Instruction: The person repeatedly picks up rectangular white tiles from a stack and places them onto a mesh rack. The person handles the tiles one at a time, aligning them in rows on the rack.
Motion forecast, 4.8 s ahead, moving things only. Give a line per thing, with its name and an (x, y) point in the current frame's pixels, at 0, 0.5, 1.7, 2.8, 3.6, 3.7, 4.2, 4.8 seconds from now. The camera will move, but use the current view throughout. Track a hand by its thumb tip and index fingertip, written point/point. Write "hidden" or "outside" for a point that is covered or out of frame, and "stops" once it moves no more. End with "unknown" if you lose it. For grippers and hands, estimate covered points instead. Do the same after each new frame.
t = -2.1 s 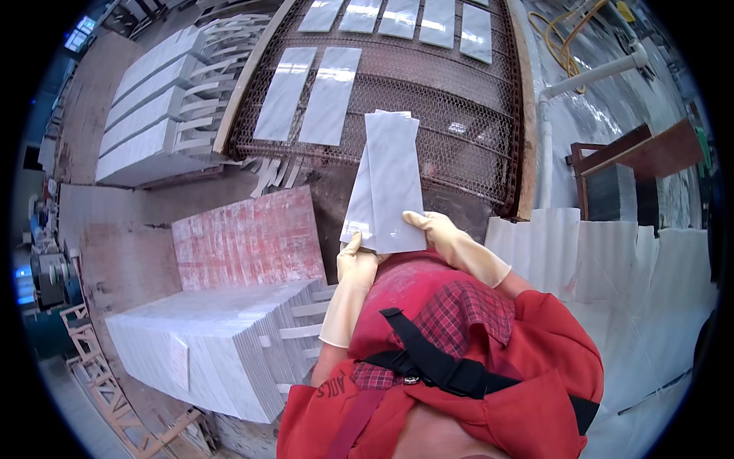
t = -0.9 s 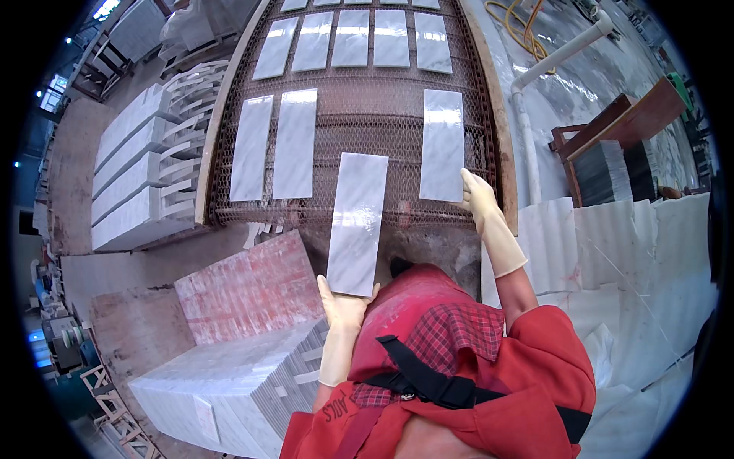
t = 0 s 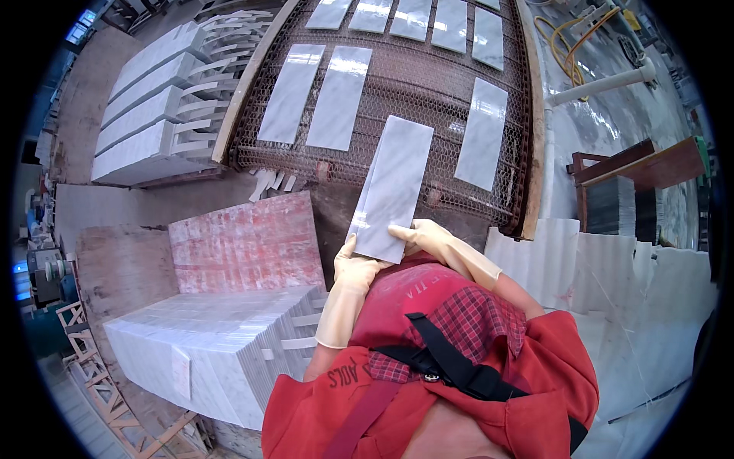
white marble tile: (393, 189) (401, 192) (397, 97) (395, 84) stops
white marble tile: hidden hidden hidden hidden (411, 215) (431, 206) (445, 116) (441, 98)
small stack of white tiles: (369, 201) (370, 202) (387, 220) (392, 216) (373, 220) (375, 215) (382, 211) (384, 210)
left hand: (350, 235)/(371, 225) (358, 237)/(376, 232) (370, 272)/(374, 259) (349, 258)/(375, 250) (364, 260)/(369, 252) (359, 258)/(361, 250) (362, 263)/(364, 255) (363, 261)/(370, 256)
right hand: (390, 232)/(394, 236) (401, 229)/(397, 235) (403, 101)/(400, 109) (427, 137)/(425, 126) (418, 239)/(412, 243) (446, 225)/(440, 232) (461, 128)/(455, 138) (457, 107)/(455, 114)

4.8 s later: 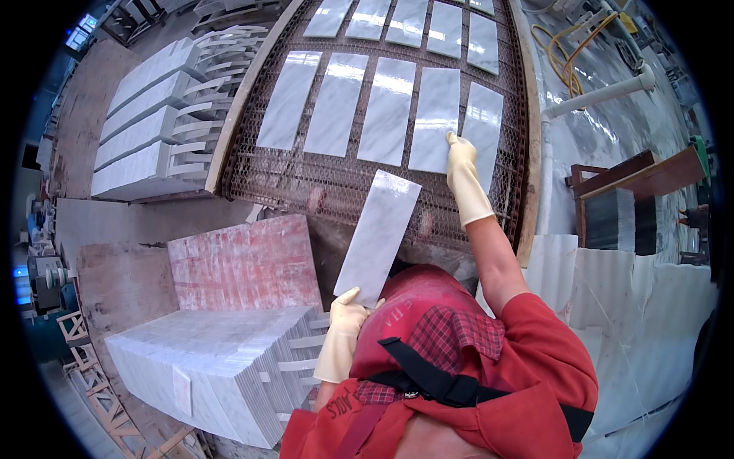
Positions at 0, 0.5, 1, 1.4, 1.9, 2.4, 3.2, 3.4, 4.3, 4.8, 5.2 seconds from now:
white marble tile: (483, 132) (483, 132) (483, 132) (483, 132) (483, 132) (482, 124) (482, 115) (482, 114) (476, 118) stops
white marble tile: (435, 120) (434, 115) (428, 114) (431, 115) (432, 106) stops
small stack of white tiles: (377, 238) (378, 236) (378, 233) (379, 232) (380, 229) (380, 227) (381, 222) (382, 221) (380, 218) (383, 241) (380, 242)
left hand: (356, 289)/(363, 282) (357, 286)/(363, 279) (356, 284)/(361, 277) (356, 283)/(363, 276) (356, 280)/(361, 270) (331, 272)/(358, 260) (331, 267)/(356, 256) (331, 266)/(356, 256) (337, 257)/(361, 245) (351, 279)/(360, 273) (344, 266)/(361, 258)
right hand: (450, 131)/(449, 138) (447, 128)/(448, 134) (441, 126)/(440, 133) (445, 127)/(443, 134) (461, 129)/(467, 124) (465, 144)/(492, 129) (460, 131)/(483, 112) (462, 131)/(483, 113) (382, 247)/(380, 250) (390, 273)/(385, 274) (384, 271)/(377, 267)

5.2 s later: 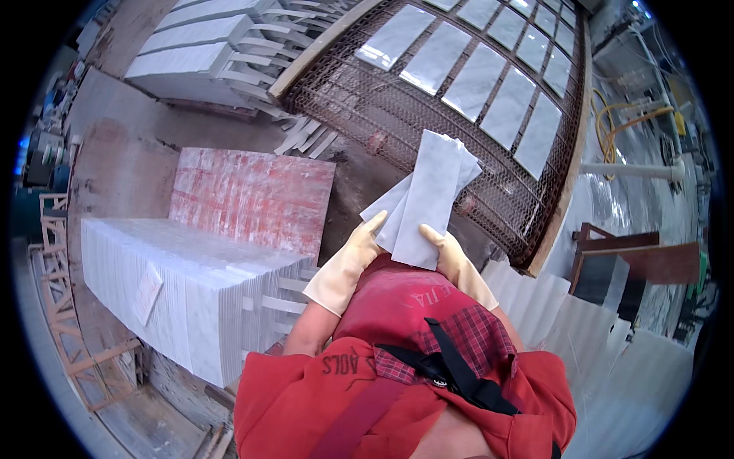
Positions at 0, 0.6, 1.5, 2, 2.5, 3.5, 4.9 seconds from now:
small stack of white tiles: (427, 200) (467, 192) (464, 184) (447, 181) (426, 182) (429, 179) (426, 173)
white marble tile: (388, 207) (339, 135) (327, 124) (329, 121) (330, 120) (331, 118) (335, 106)
left hand: (384, 210)/(399, 211) (312, 165)/(313, 156) (292, 157)/(296, 154) (289, 154)/(296, 152) (291, 156)/(300, 155) (292, 159)/(300, 159) (355, 185)/(377, 192)
right hand: (424, 226)/(413, 224) (470, 218)/(461, 213) (466, 212)/(460, 207) (453, 205)/(447, 202) (429, 201)/(421, 201) (431, 196)/(420, 203) (420, 189)/(422, 197)

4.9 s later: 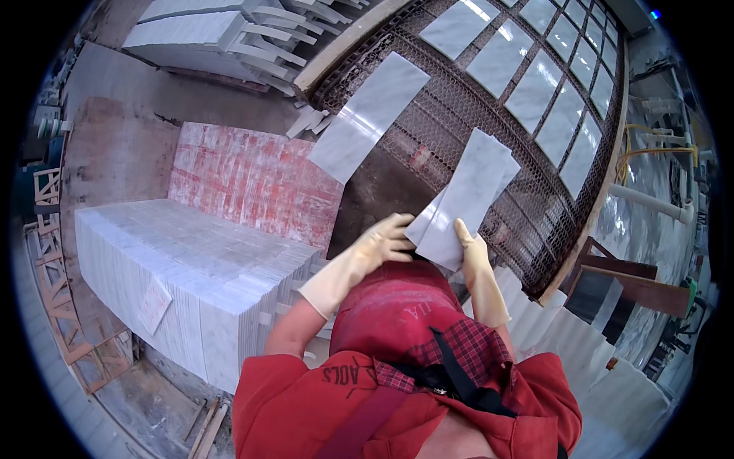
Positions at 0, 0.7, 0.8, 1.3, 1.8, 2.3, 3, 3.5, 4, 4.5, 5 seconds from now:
white marble tile: (368, 117) (368, 117) (368, 117) (368, 117) (368, 117) (368, 117) (368, 117) (381, 100) (383, 97) stops
white marble tile: hidden (446, 208) (446, 206) (432, 191) (428, 143) (421, 139) (425, 136) (427, 132) (427, 132) (437, 131) (451, 135)
white marble tile: hidden (499, 209) (505, 206) (535, 194) (502, 186) (481, 175) (477, 176) (479, 175) (483, 175) (494, 175) (496, 175)
left hand: (392, 210)/(410, 213) (432, 209)/(436, 201) (431, 214)/(436, 204) (379, 224)/(392, 207) (399, 172)/(405, 163) (385, 168)/(389, 167) (357, 159)/(372, 160) (336, 144)/(341, 142) (339, 145)/(348, 147) (386, 171)/(385, 171) (385, 171)/(383, 173)
right hand: (459, 219)/(454, 221) (500, 229)/(481, 226) (505, 230)/(486, 224) (533, 219)/(515, 212) (496, 202)/(487, 200) (468, 194)/(461, 190) (463, 199)/(448, 199) (463, 208)/(447, 210) (461, 207)/(446, 214) (458, 214)/(444, 224) (451, 222)/(438, 234)

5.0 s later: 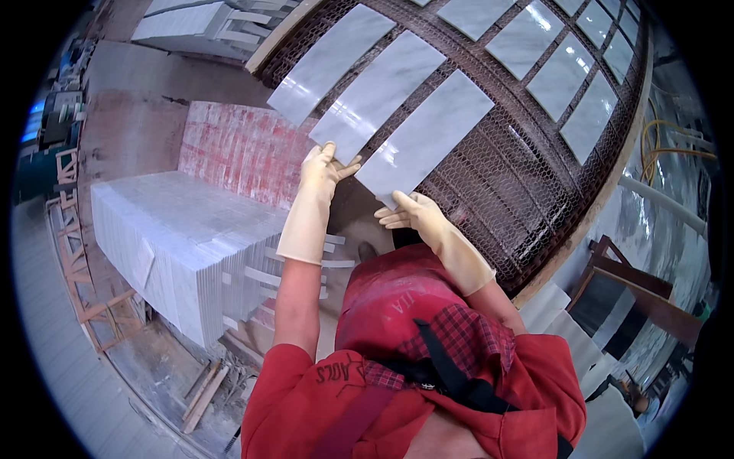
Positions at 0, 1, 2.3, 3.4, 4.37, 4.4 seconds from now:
white marble tile: (377, 98) (402, 55) stops
white marble tile: (424, 138) (450, 95) stops
bundle of white marble tiles: hidden (250, 300) (250, 300) (261, 293) (280, 383) (279, 381)
left hand: (333, 141)/(334, 144) (387, 394)/(394, 384) (272, 355)/(278, 349) (244, 311)/(248, 309) (260, 387)/(271, 384) (259, 387)/(270, 384)
right hand: (397, 194)/(387, 207) (334, 320)/(333, 320) (252, 325)/(261, 326) (254, 265)/(260, 267) (253, 372)/(265, 361) (253, 373)/(265, 362)

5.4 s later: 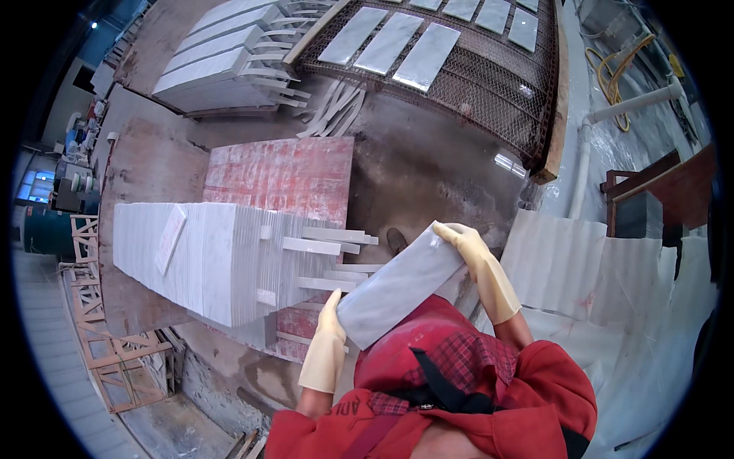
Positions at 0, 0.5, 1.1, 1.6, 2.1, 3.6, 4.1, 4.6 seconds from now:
bundle of white marble tiles: (400, 285) (429, 161) (456, 94) (456, 105) (456, 90) (445, 114) (447, 112) (453, 96)
left hand: (337, 287)/(352, 290) (364, 197)/(378, 206) (401, 158)/(415, 162) (409, 152)/(424, 154) (411, 137)/(425, 144) (383, 139)/(408, 149) (388, 141)/(412, 148) (393, 134)/(416, 142)
right hand: (438, 224)/(437, 228) (464, 117)/(463, 131) (468, 56)/(462, 68) (498, 98)/(499, 114) (451, 138)/(449, 156) (517, 94)/(509, 107) (523, 100)/(521, 106) (439, 134)/(442, 157)

